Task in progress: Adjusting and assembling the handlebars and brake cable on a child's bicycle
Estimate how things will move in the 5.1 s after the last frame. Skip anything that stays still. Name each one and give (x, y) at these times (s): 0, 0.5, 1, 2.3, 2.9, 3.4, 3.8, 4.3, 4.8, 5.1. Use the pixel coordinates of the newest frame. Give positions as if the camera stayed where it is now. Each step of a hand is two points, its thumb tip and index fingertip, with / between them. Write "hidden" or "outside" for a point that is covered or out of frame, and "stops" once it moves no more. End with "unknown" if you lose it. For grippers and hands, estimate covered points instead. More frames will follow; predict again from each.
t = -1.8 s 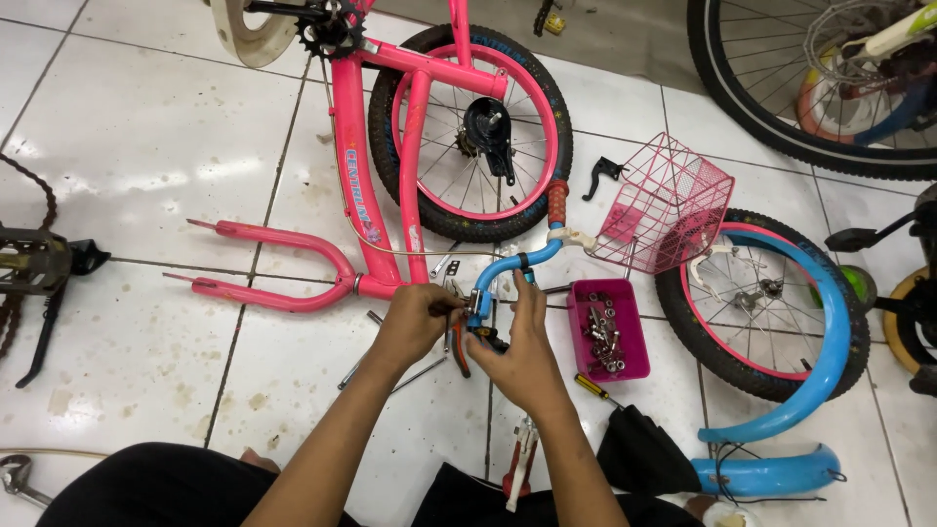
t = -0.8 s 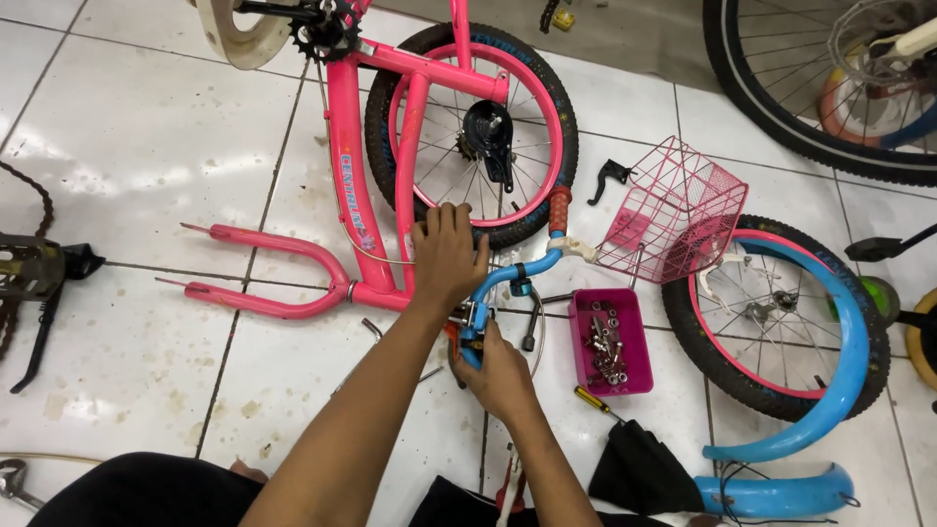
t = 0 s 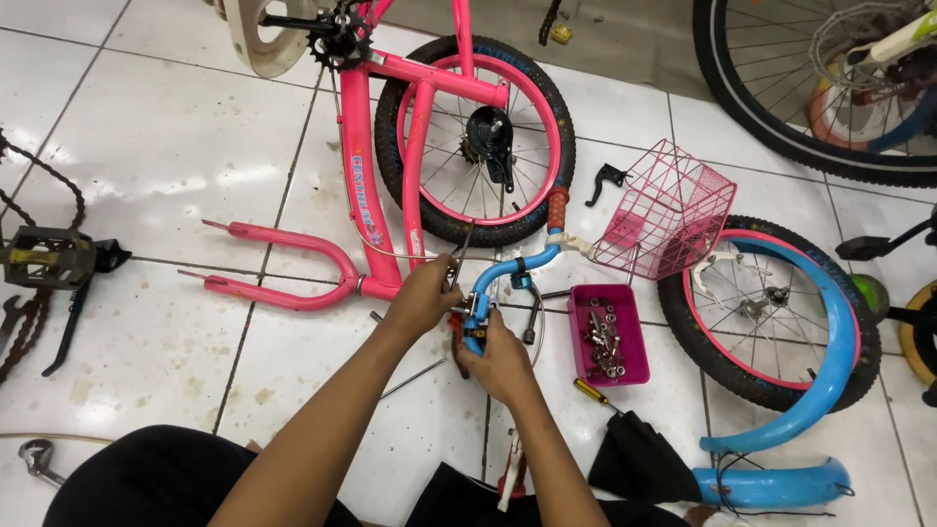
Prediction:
silver L-shaped socket wrench: (458, 261) (459, 258) (461, 246) (440, 294) (442, 293) (455, 289) (459, 246) (455, 249) (415, 243) (448, 275)
left hand: (455, 292)/(454, 271) (455, 293)/(451, 271) (463, 263)/(466, 259) (456, 312)/(447, 309) (453, 309)/(456, 310) (464, 302)/(465, 314) (464, 278)/(462, 306) (458, 285)/(461, 303) (428, 280)/(429, 272) (457, 312)/(458, 304)

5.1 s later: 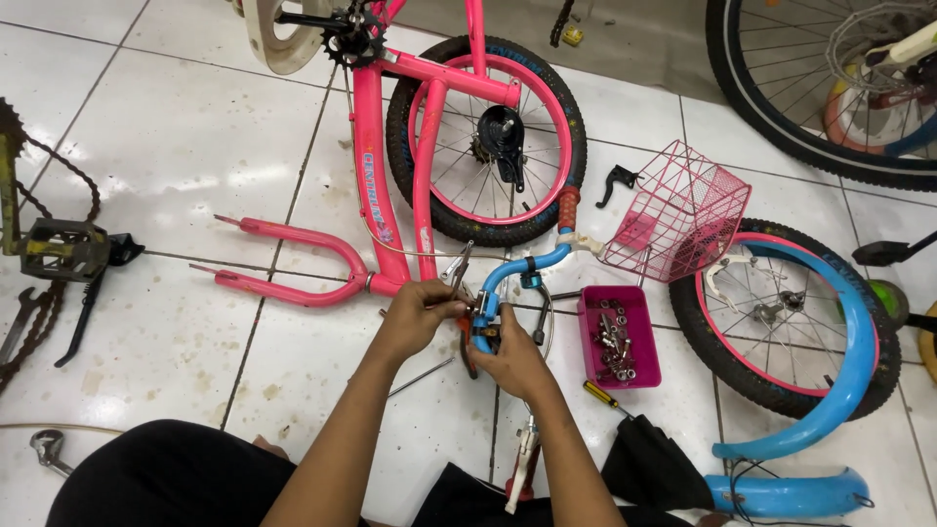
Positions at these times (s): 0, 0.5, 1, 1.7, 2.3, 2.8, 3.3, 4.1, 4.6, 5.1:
silver L-shaped socket wrench: (460, 272) (462, 274) (457, 278) (453, 291) (455, 313) (455, 336) (448, 337) (473, 245) (471, 268) (428, 257)
left hand: (469, 310)/(469, 302) (472, 315)/(474, 304) (470, 314)/(474, 305) (467, 306)/(474, 294) (470, 314)/(481, 308) (461, 314)/(485, 314) (465, 310)/(488, 292) (468, 292)/(469, 294) (450, 295)/(445, 295) (455, 306)/(448, 299)

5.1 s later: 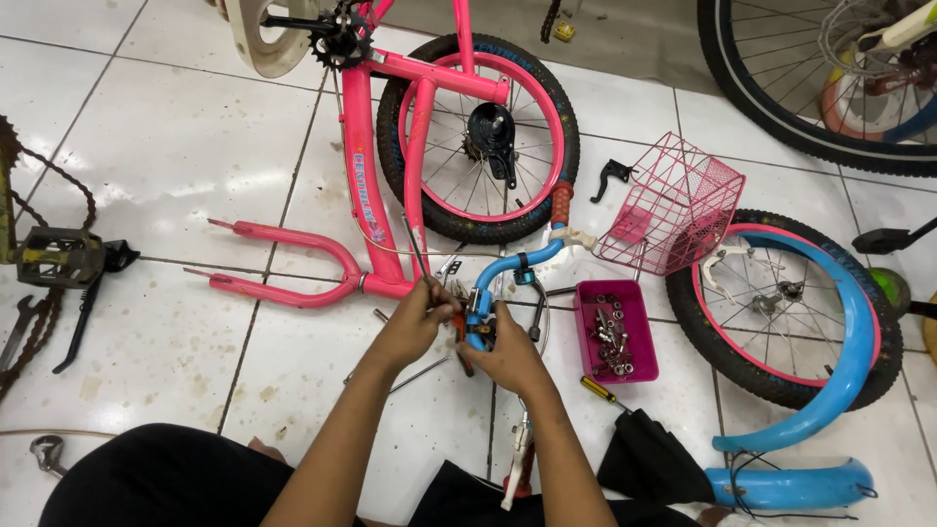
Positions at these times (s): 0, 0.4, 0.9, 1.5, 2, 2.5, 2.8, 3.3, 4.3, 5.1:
silver L-shaped socket wrench: (419, 258) (442, 258) (461, 260) (453, 254) (456, 258) (463, 259) (456, 258) (440, 291) (425, 348) (436, 344)
left hand: (448, 307)/(440, 299) (463, 316)/(442, 302) (465, 313)/(452, 313) (458, 313)/(448, 311) (466, 314)/(448, 309) (466, 313)/(456, 311) (444, 280)/(450, 300) (449, 307)/(451, 279) (455, 304)/(468, 293) (466, 309)/(468, 302)
right hand: (464, 346)/(482, 320) (472, 323)/(500, 293) (467, 326)/(488, 293) (469, 317)/(488, 291) (468, 322)/(488, 295) (468, 323)/(486, 295) (464, 323)/(491, 297) (452, 317)/(441, 307) (411, 371)/(417, 327) (419, 343)/(422, 343)

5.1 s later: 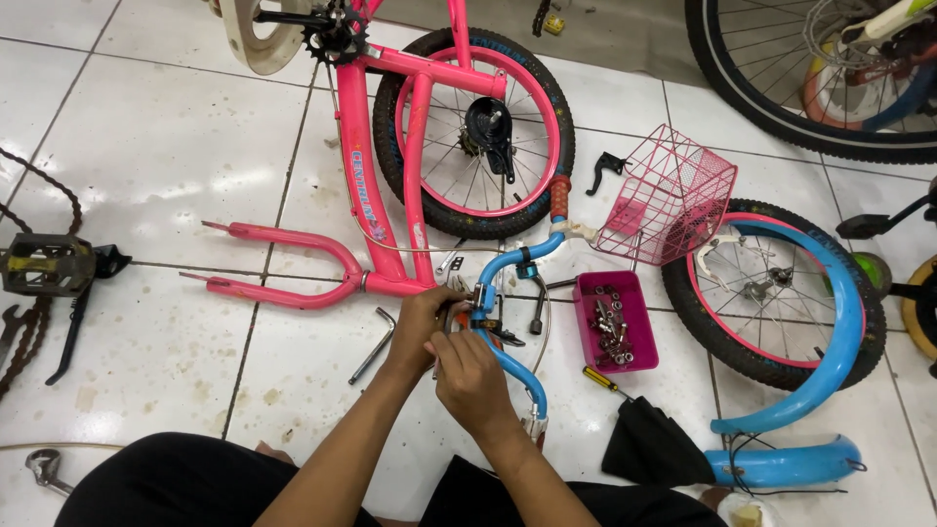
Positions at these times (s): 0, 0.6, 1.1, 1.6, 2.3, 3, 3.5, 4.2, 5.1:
silver L-shaped socket wrench: (442, 340) (447, 352) (444, 367) (445, 358) (459, 273) (457, 245) (426, 253) (438, 354) (449, 366)
left hand: (470, 304)/(470, 297) (456, 306)/(466, 305) (458, 304)/(469, 306) (460, 317)/(472, 314) (470, 293)/(464, 298) (458, 282)/(454, 313) (452, 285)/(454, 285) (464, 303)/(460, 298) (453, 313)/(466, 304)
right hand: (428, 340)/(430, 339) (439, 359)/(445, 370) (456, 370)/(448, 370) (434, 356)/(435, 353) (474, 347)/(494, 286) (475, 356)/(496, 292) stops

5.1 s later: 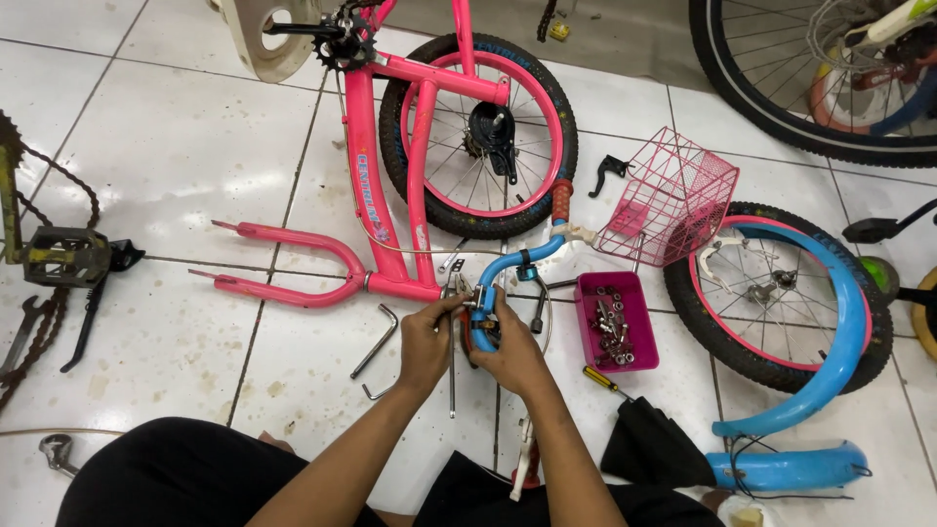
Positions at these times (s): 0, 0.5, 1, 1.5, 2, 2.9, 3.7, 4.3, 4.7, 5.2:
silver L-shaped socket wrench: (451, 363) (448, 360) (444, 364) (441, 361) (440, 358) (442, 331) (457, 285) (459, 245) (460, 242) (445, 231)
left hand: (455, 310)/(468, 302) (453, 308)/(470, 301) (447, 320)/(467, 301) (452, 311)/(458, 299) (451, 308)/(456, 300) (459, 332)/(464, 304) (458, 311)/(462, 315) (456, 294)/(455, 282) (457, 293)/(455, 286) (438, 279)/(440, 275)
right hand: (475, 355)/(497, 288) (474, 353)/(497, 286) (459, 381)/(433, 343) (453, 368)/(444, 364) (440, 383)/(442, 387) (434, 364)/(438, 315) (463, 350)/(490, 308) stops

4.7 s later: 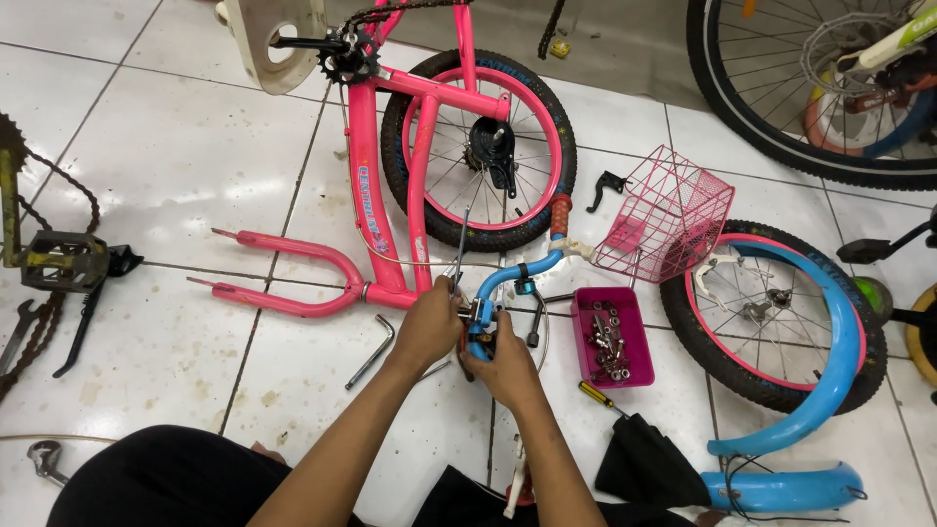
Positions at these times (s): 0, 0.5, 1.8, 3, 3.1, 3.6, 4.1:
silver L-shaped socket wrench: (460, 252) (445, 241) (425, 361) (437, 378) (444, 378) (434, 372) (437, 364)
left hand: (456, 302)/(454, 295) (438, 288)/(439, 284) (453, 311)/(450, 301) (443, 340)/(463, 310) (446, 319)/(455, 326) (453, 320)/(457, 324) (453, 321)/(463, 320)
right hand: (464, 357)/(488, 323) (467, 356)/(490, 323) (422, 368)/(419, 357) (453, 387)/(439, 356) (460, 380)/(458, 349) (466, 342)/(492, 309) (465, 342)/(493, 305)

